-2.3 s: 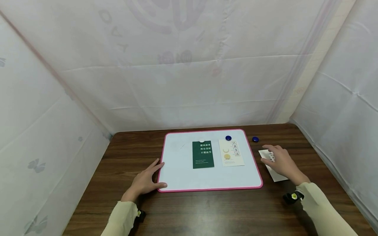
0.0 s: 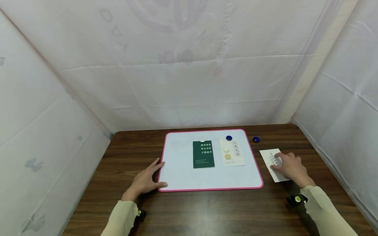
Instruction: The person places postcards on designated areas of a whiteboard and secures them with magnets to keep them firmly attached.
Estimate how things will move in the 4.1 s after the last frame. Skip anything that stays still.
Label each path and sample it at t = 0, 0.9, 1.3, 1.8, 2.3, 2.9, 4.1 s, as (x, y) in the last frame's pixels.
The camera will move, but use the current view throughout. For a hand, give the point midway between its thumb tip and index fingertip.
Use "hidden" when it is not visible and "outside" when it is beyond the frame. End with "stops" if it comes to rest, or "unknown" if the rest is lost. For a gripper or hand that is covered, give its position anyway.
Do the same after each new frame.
cream postcard with vertical text: (275, 165) (276, 165) (277, 165) (276, 163) (275, 160) (270, 157) hidden
right hand: (271, 163) (273, 161) (275, 160) (275, 158) (274, 154) (269, 151) unknown

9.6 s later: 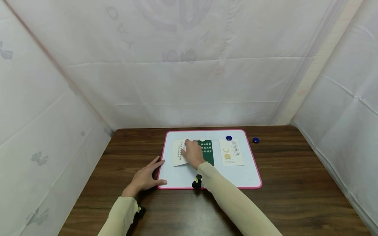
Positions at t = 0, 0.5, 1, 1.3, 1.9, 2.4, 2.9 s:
right hand: (178, 148) (177, 149) (176, 148) (176, 148) (179, 145) (184, 143) (191, 142)

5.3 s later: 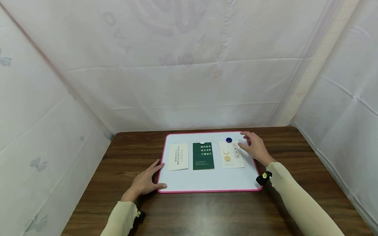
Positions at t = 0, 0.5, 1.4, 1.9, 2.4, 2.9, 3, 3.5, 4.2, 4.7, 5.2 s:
round blue magnet: (256, 142) (256, 142) (256, 142) (256, 141) (256, 141) (256, 141) (256, 141) (256, 141) (254, 139) (250, 138) (243, 136)
right hand: (235, 139) (240, 139) (249, 141) (251, 141) (251, 142) (252, 141) (252, 141) (252, 142) (249, 140) (246, 139) (239, 137)

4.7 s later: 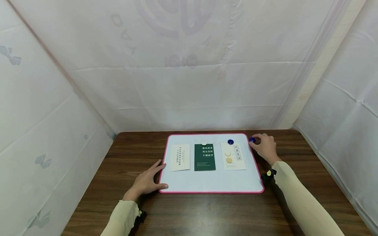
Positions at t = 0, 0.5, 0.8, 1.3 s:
round blue magnet: (252, 140) (245, 138) (240, 136) (232, 136)
right hand: (248, 141) (240, 138) (235, 138) (227, 137)

